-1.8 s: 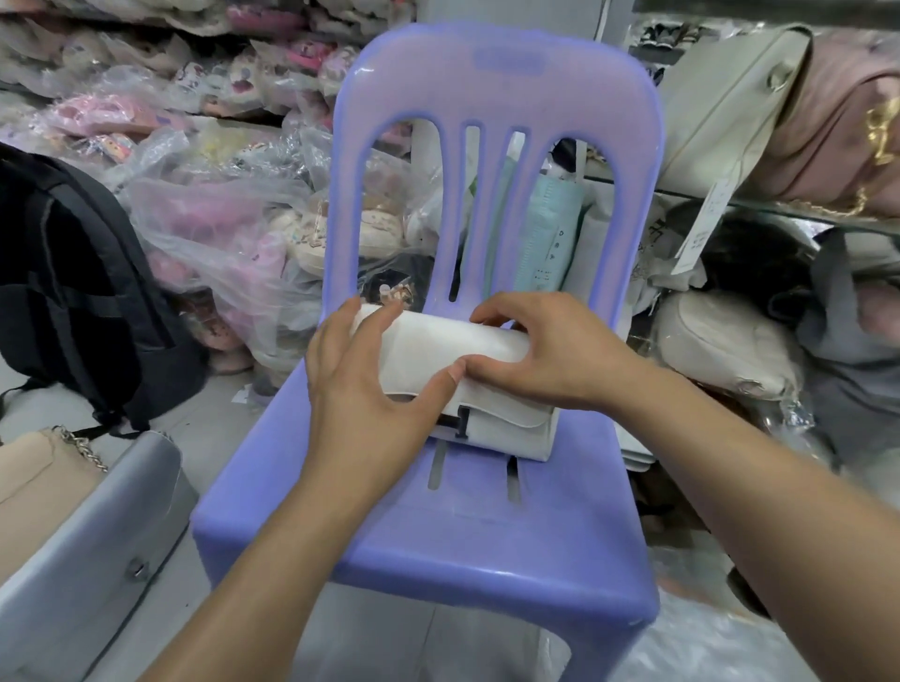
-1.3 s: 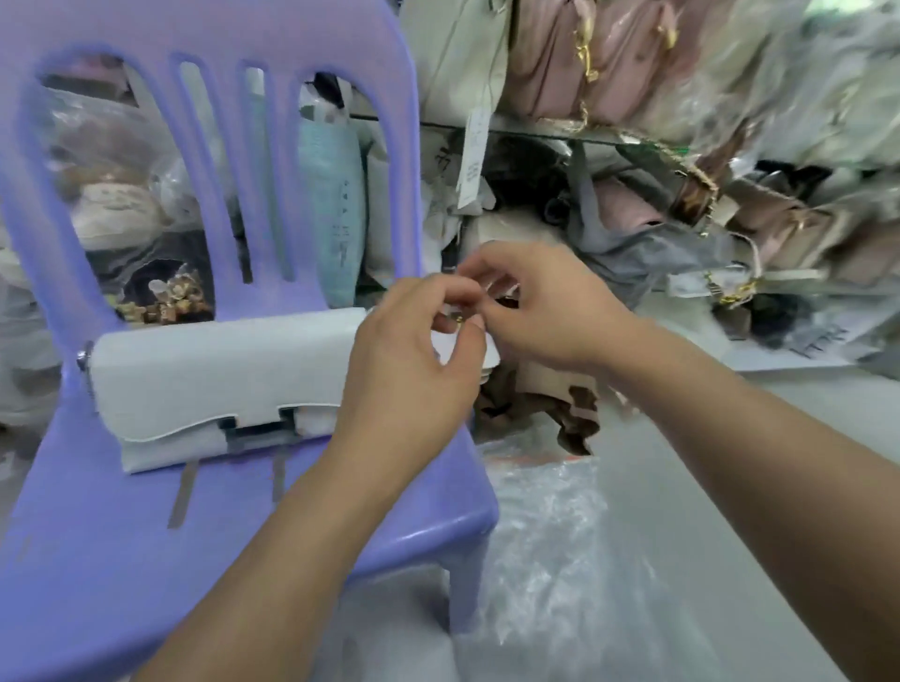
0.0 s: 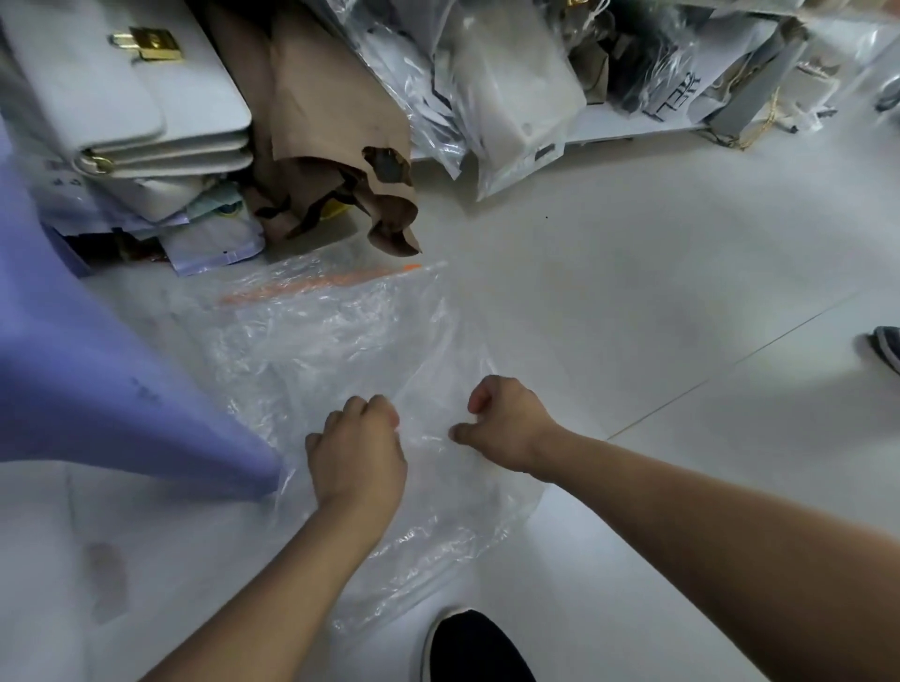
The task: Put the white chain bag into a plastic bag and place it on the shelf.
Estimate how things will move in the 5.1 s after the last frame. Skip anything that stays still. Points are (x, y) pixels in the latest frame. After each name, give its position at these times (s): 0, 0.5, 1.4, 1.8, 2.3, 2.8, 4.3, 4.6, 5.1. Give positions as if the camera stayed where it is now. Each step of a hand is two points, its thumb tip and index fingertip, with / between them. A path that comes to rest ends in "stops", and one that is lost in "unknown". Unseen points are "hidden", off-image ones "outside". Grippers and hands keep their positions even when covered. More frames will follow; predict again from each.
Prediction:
clear plastic zip bag: (415, 457) (455, 402) hidden hidden hidden hidden hidden hidden hidden
left hand: (384, 422)/(391, 409) (496, 218)/(488, 195) unknown
right hand: (456, 426)/(473, 411) (512, 219)/(500, 212) unknown

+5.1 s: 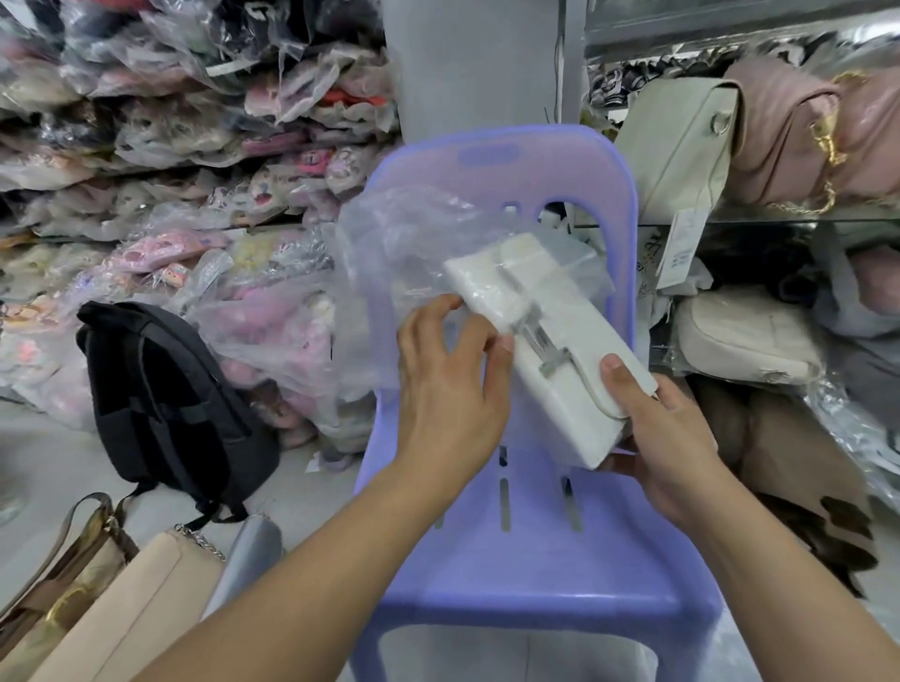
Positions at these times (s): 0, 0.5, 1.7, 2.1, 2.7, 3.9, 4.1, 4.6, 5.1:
white clutch bag with H-shaped clasp: (551, 345) (504, 355) (497, 351) (472, 402) (468, 412) (534, 394) (512, 405) (508, 402) (497, 407)
clear plastic zip bag: (450, 295) (424, 318) (475, 414) (472, 464) (471, 459) (539, 400) (524, 382) (518, 388) (505, 385)
left hand: (498, 339)/(495, 346) (571, 369)/(569, 369) (607, 392)/(593, 352) (549, 446)/(524, 399) (541, 454)/(521, 416) (523, 293)/(545, 258) (513, 271)/(520, 250) (478, 277)/(459, 259) (445, 285)/(425, 278)
right hand: (605, 359)/(603, 376) (577, 388)/(589, 366) unknown

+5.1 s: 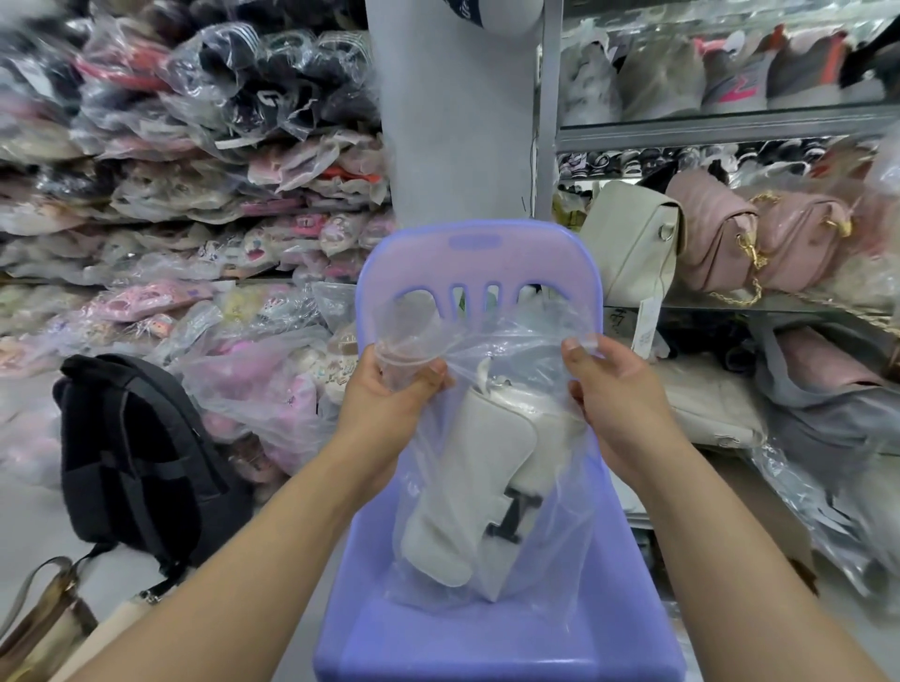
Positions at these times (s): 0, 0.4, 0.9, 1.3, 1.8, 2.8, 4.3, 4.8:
clear plastic zip bag: (492, 457) (494, 459) (495, 457) (502, 462) (503, 469) (499, 472) (507, 466) (507, 472)
left hand: (441, 367)/(421, 358) (396, 355)/(380, 367) (351, 361)/(346, 354) (448, 307)/(412, 273) (539, 347)/(536, 345) (539, 347)/(538, 355) (552, 349)/(547, 347) (552, 345)/(549, 351)
right hand: (563, 337)/(570, 333) (607, 330)/(611, 327) (596, 342)/(611, 327) (570, 344)/(575, 326) (569, 345)/(577, 334) (560, 350)/(555, 357) (566, 351)/(569, 343) (575, 346)/(565, 354)

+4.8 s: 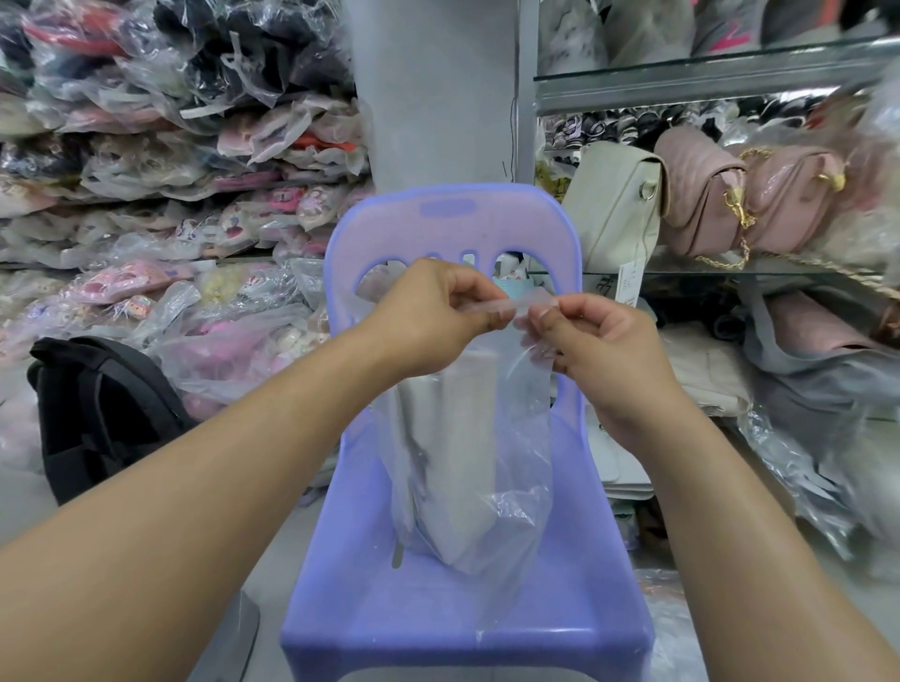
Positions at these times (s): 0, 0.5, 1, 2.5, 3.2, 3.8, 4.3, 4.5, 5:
white clutch bag with H-shaped clasp: (447, 453) (446, 452) (446, 455) (458, 451) (456, 455) (456, 458) (462, 457) (449, 451) (478, 460)
clear plastic zip bag: (468, 443) (464, 437) (463, 441) (473, 442) (471, 446) (472, 445) (481, 444) (462, 438) (497, 426)
left hand: (515, 309)/(511, 314) (526, 309)/(520, 321) (516, 316)/(515, 326) (535, 320)/(528, 326) (537, 321)/(529, 331) (536, 315)/(524, 334) (520, 330)/(514, 337) (515, 313)/(514, 318) (484, 265)/(489, 267)
right hand: (540, 309)/(529, 318) (538, 313)/(534, 320) (536, 318)/(530, 324) (552, 321)/(544, 323) (548, 322)/(543, 328) (550, 325)/(542, 330) (566, 317)/(556, 328) (535, 313)/(533, 318) (518, 283)/(504, 268)

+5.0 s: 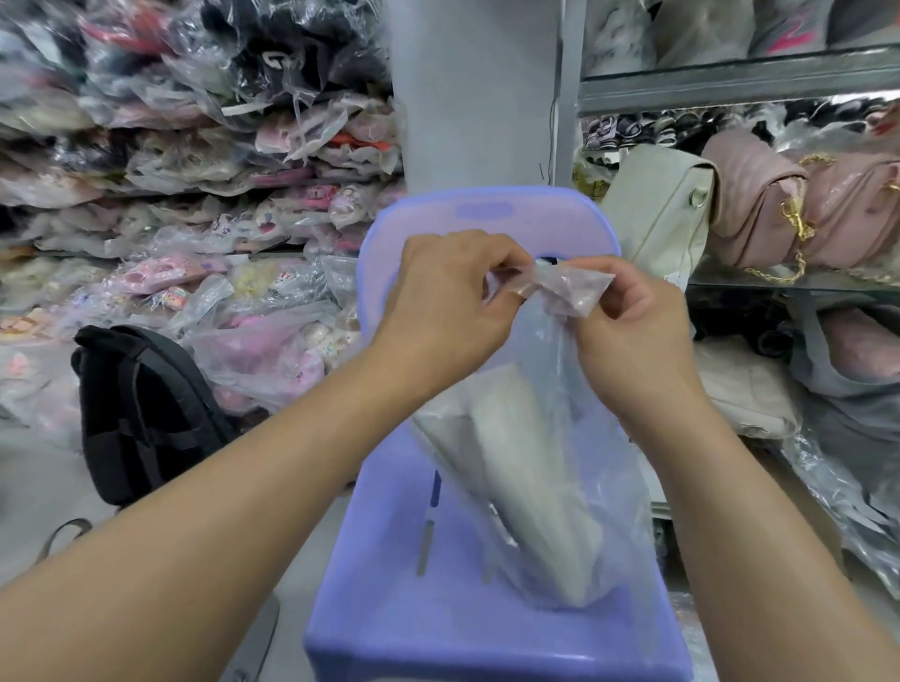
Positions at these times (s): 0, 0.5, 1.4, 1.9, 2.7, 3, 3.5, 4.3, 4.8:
white clutch bag with H-shaped clasp: (513, 478) (489, 481) (493, 483) (502, 482) (505, 482) (509, 478) (516, 469) (495, 464) (501, 483)
clear plastic zip bag: (534, 443) (512, 431) (519, 431) (534, 428) (541, 434) (548, 428) (555, 425) (537, 423) (536, 446)
left hand: (528, 275)/(532, 277) (542, 307)/(531, 316) (557, 325)/(549, 320) (558, 316)/(561, 333) (572, 326)/(572, 341) (586, 323)/(580, 339) (587, 320)/(590, 335) (581, 316)/(576, 331) (573, 345)/(562, 366)
right hand: (562, 295)/(549, 279) (572, 273)/(568, 292) (575, 301)/(583, 298) (585, 303)/(594, 306) (597, 313)/(602, 316) (609, 310)/(615, 311) (612, 310)/(611, 327) (594, 319)/(585, 328) (610, 337)/(601, 344)

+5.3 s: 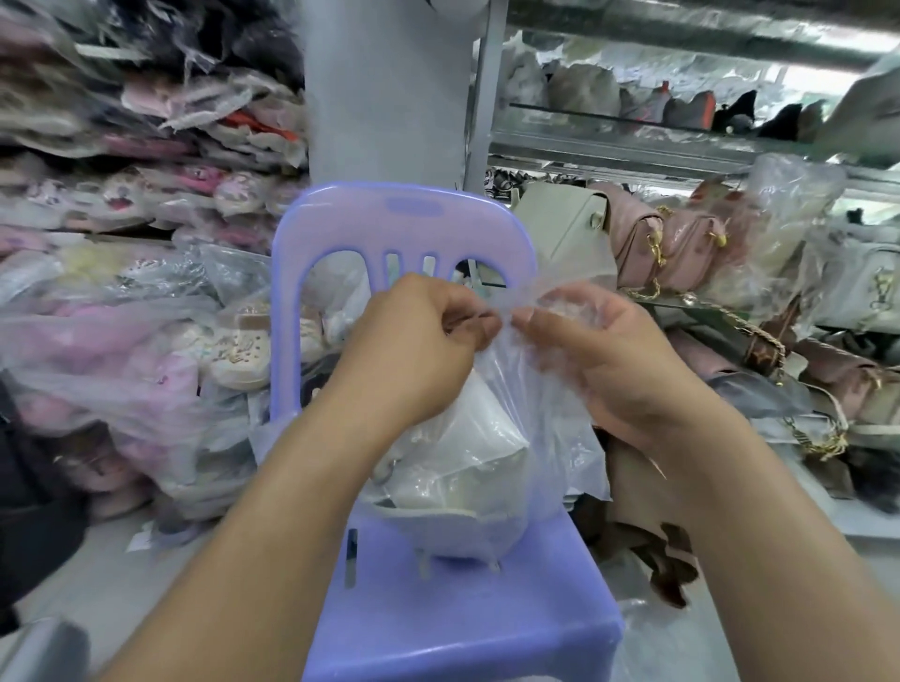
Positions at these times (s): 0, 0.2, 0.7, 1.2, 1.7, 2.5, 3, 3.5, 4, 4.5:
white clutch bag with H-shaped clasp: (453, 464) (440, 468) (433, 466) (431, 468) (438, 469) (443, 455) (446, 457) (445, 452) (441, 463) (448, 449)
clear plastic zip bag: (478, 422) (468, 418) (462, 423) (459, 422) (465, 423) (470, 417) (470, 415) (473, 415) (468, 417) (474, 409)
left hand: (492, 318)/(495, 338) (475, 310)/(475, 335) (465, 306)/(466, 330) (462, 311)/(449, 338) (472, 306)/(465, 331) (466, 323)/(457, 335) (473, 319)/(467, 328) (467, 314)/(466, 338) (472, 305)/(460, 335) (443, 317)/(423, 332)
right hand: (515, 320)/(526, 306) (498, 322)/(509, 316) (483, 318)/(488, 317) (498, 305)/(498, 307) (495, 308)/(499, 313) (514, 303)/(509, 307) (504, 293)/(619, 219) (514, 292)/(607, 225) (499, 291)/(605, 224) (532, 289)/(628, 231)

